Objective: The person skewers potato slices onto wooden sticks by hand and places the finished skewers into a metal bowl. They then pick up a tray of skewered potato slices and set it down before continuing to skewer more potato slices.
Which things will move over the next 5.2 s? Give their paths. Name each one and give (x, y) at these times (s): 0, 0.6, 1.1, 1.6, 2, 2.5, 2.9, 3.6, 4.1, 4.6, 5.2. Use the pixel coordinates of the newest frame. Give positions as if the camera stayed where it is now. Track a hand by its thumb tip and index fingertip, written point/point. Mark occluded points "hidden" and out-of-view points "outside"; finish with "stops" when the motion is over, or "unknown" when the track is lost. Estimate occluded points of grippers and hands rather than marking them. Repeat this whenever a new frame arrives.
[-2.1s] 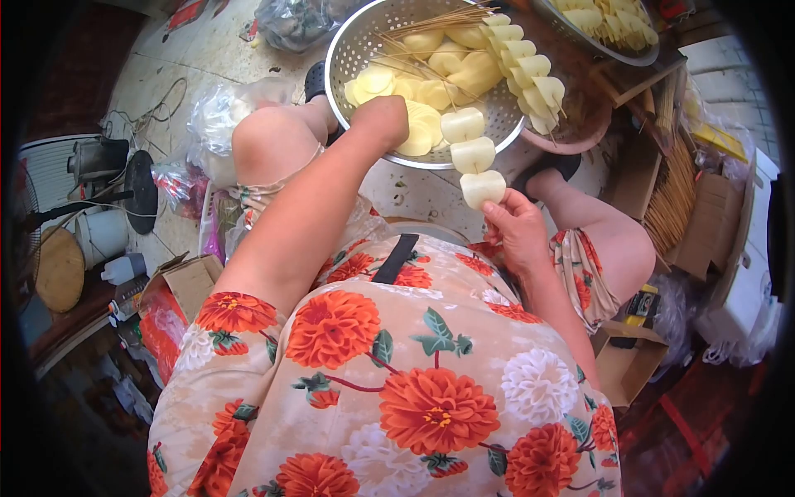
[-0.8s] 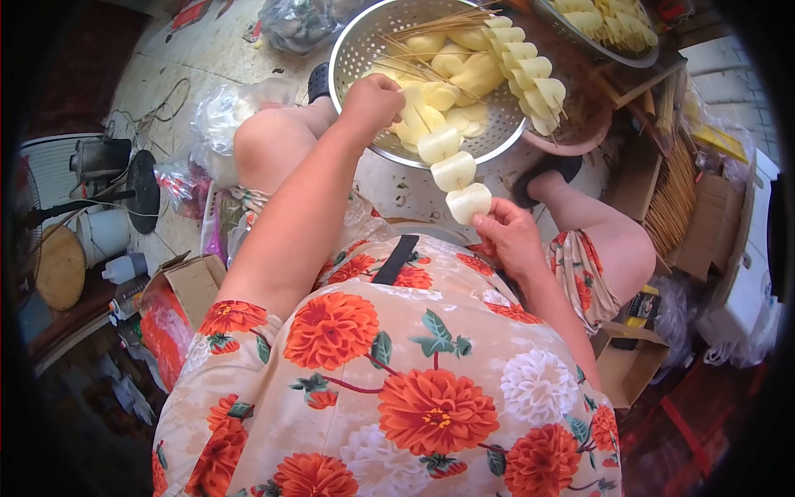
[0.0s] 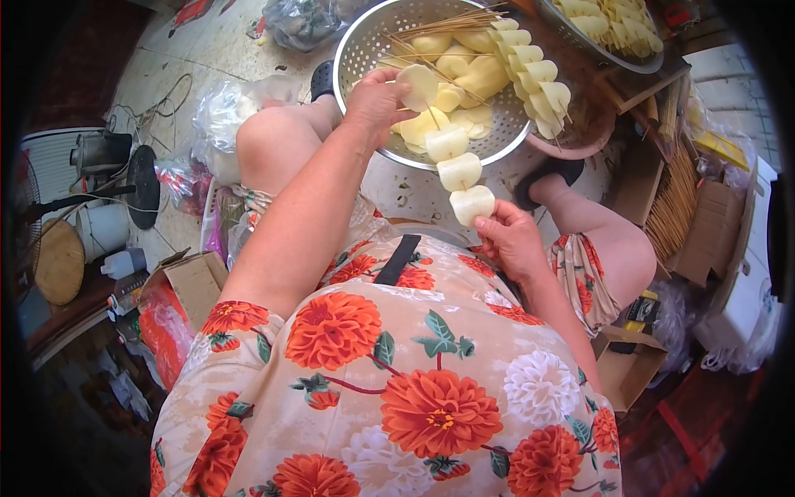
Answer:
wooden skewer of folded potato slices: (458, 170) (455, 170) (458, 167) (463, 160) (466, 154) (453, 161) (520, 136) (523, 139) (475, 160) (465, 164) (467, 166)
thin potato slice: (416, 87) (423, 108) (441, 123) (448, 116) (452, 111) (437, 120) (520, 95) (518, 98) (457, 119) (448, 122) (448, 126)
thin potato slice: hidden hidden hidden hidden hidden hidden hidden hidden (437, 96) (423, 83) (424, 84)
left hand: (409, 85)/(407, 77) (413, 92)/(414, 87) (435, 109)/(435, 112) (455, 130)/(444, 107) (456, 129)/(438, 107) (458, 162)/(453, 138) (462, 119)/(462, 109) (463, 148)/(453, 134) (431, 86)/(437, 78) (420, 70)/(422, 65) (423, 68)/(424, 67)
right hand: (476, 220)/(473, 213) (474, 221)/(472, 213) (474, 220)/(473, 214) (477, 214)/(477, 209) (479, 208)/(477, 202) (470, 218)/(468, 212) (519, 195)/(517, 188) (523, 198)/(522, 191) (495, 217)/(491, 210) (486, 223)/(484, 214) (488, 223)/(486, 217)

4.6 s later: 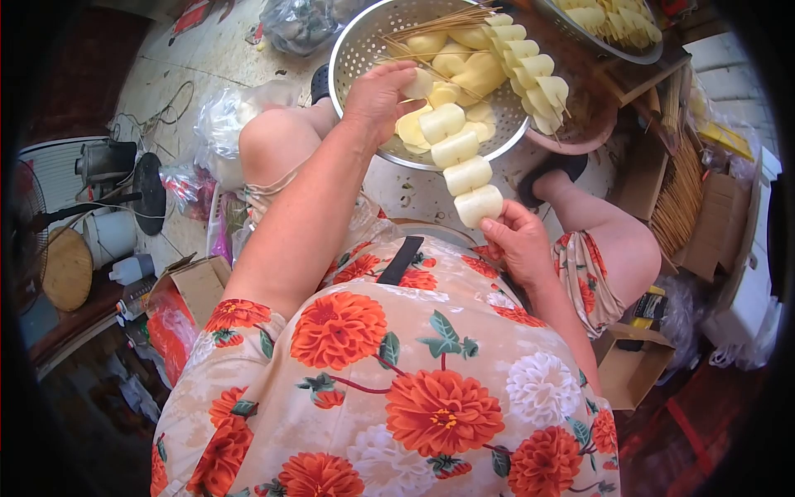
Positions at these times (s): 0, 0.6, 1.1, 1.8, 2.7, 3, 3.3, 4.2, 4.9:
wooden skewer of folded potato slices: (461, 163) (462, 165) (461, 164) (463, 163) (424, 132) (420, 137) (425, 139) (434, 152) (461, 157)
thin potato slice: (442, 122) (442, 125) (443, 125) (447, 127) (415, 104) (413, 107) (417, 109) (423, 118) (454, 124)
thin potato slice: (416, 83) (417, 84) (426, 95) (437, 107) (412, 87) (409, 91) (414, 92) (400, 97) (438, 103)
left hand: (413, 70)/(415, 65) (415, 68)/(417, 67) (425, 81)/(425, 79) (436, 98)/(436, 100) (413, 75)/(429, 79) (410, 77)/(424, 80) (415, 79)/(428, 80) (400, 83)/(410, 83) (445, 104)/(445, 93)
right hand: (483, 222)/(481, 213) (486, 222)/(483, 216) (485, 223)/(483, 214) (485, 222)/(483, 214) (648, 303)/(648, 303) (638, 302)/(637, 305) (655, 298)/(670, 302) (475, 217)/(480, 201) (478, 224)/(473, 219)

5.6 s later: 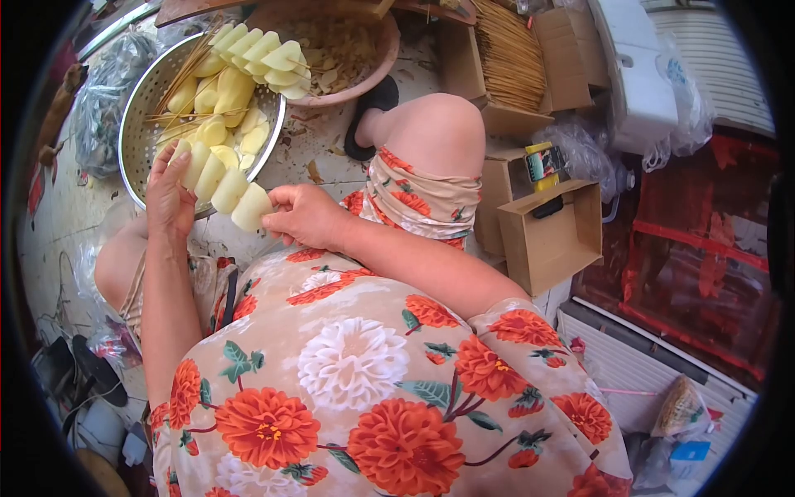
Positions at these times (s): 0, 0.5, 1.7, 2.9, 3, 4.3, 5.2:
wooden skewer of folded potato slices: (220, 184) (201, 128) (218, 47) (206, 73) (205, 75) outside outside
bunch of finished potato skewers: (261, 57) (261, 57) (240, 65) (226, 86) (225, 88) outside outside
thin potato slice: (195, 165) (181, 113) (200, 42) hidden hidden hidden hidden
thin potato slice: (181, 154) (166, 107) (186, 39) hidden hidden hidden hidden
left hand: (184, 153)/(182, 140) (165, 155)/(168, 146) (210, 36)/(244, 52) (200, 70)/(221, 59) (198, 74)/(221, 60) (135, 103)/(152, 94) (135, 84)/(147, 67)
right hand: (265, 224)/(261, 221) (259, 161)/(256, 161) (264, 63)/(262, 65) (237, 103)/(255, 70) (234, 108)/(251, 71) outside outside

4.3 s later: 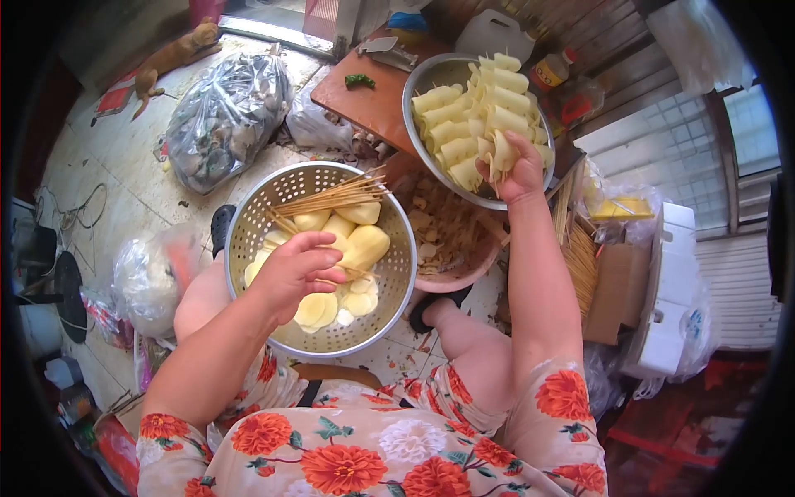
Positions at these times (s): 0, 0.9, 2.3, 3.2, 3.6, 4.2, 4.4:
wooden skewer of folded potato slices: (508, 106) (507, 130) stops
bunch of finished potato skewers: (499, 116) (502, 136) stops
left hand: (335, 258)/(337, 238) (351, 250)/(357, 228) (363, 248)/(369, 236) (364, 247)/(369, 236) (365, 247)/(370, 237) (346, 232)/(351, 223) (296, 197)/(305, 187)
right hand: (510, 133)/(497, 126) (517, 143)/(523, 145) (481, 175)/(485, 154) (495, 188)/(500, 187) (499, 184)/(500, 178) (499, 187)/(500, 179) (435, 222)/(436, 212)

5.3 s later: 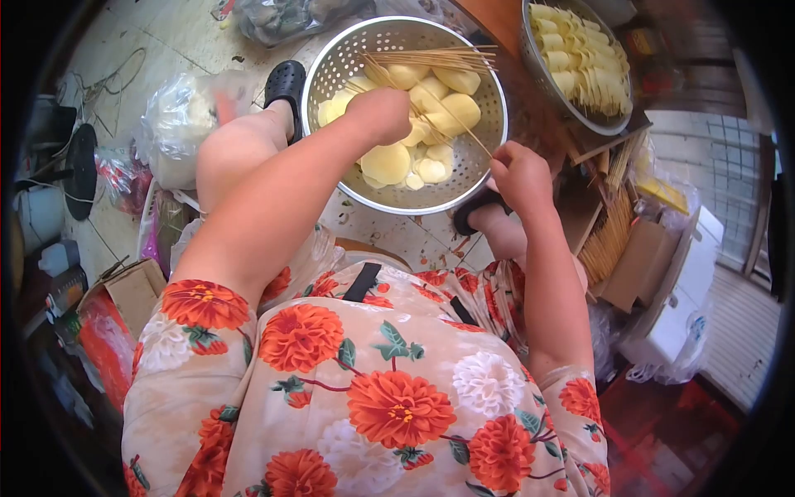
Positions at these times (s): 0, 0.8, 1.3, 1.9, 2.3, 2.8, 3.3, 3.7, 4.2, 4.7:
thin wooden skewer: (462, 125) (422, 216) (411, 215) (413, 216) (416, 218) (438, 211) (450, 204) (417, 207) stops
thin potato slice: hidden (390, 146) (378, 128) (392, 149) (400, 163) (440, 236) (450, 237) (428, 252) stops
thin potato slice: hidden hidden hidden hidden hidden hidden hidden (393, 137) (375, 122) (390, 140)
left hand: (402, 122)/(398, 115) (392, 142)/(387, 138) (373, 121)/(373, 112) (387, 133)/(387, 129) (400, 149)/(397, 146) (420, 168)/(411, 161) (384, 150)/(383, 137) (385, 134)/(383, 126) (368, 118)/(372, 104) (387, 123)/(387, 117)
right hand: (496, 162)/(498, 160) (437, 271)/(436, 266) (430, 275)/(429, 272) (431, 272)/(431, 269) (430, 268)/(429, 263) (440, 252)/(438, 244) (451, 252)/(448, 243) (434, 265)/(431, 259) stops

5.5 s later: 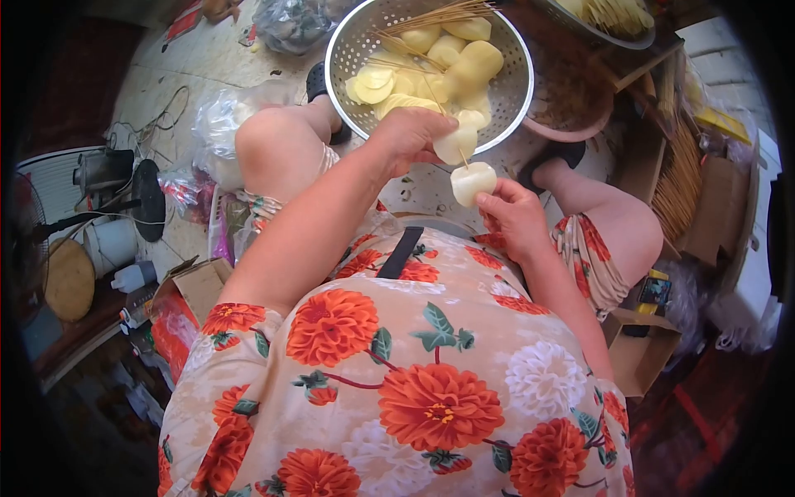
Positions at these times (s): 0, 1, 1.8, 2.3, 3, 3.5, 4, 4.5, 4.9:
thin wooden skewer: (461, 149) (475, 139) (448, 151) (450, 152) (458, 152) (479, 138) (485, 138) (454, 153) (454, 155)
thin potato slice: (473, 184) (488, 174) (471, 190) (470, 189) (473, 188) (491, 173) (497, 172) (475, 189) (475, 191)
thin potato slice: (455, 143) (474, 137) (450, 154) (450, 154) (458, 152) (479, 138) (485, 138) (456, 154) (455, 156)
thin potato slice: hidden hidden (397, 72) (412, 88) (447, 122) (467, 107) (476, 107) (440, 124) (441, 126)
left hand: (453, 119)/(454, 123) (418, 113)/(410, 98) (388, 68)/(388, 60) (401, 75)/(403, 71) (438, 108)/(441, 112) (419, 84)/(414, 86) (412, 105)/(407, 99) (405, 72)/(402, 69) (397, 65)/(397, 63)
right hand: (479, 198)/(478, 194) (493, 187)/(491, 184) (478, 203)/(477, 203) (477, 201)/(479, 202) (479, 200)/(478, 196) (494, 188)/(492, 184) (502, 185)/(500, 179) (482, 202)/(481, 198) (483, 203)/(481, 200)

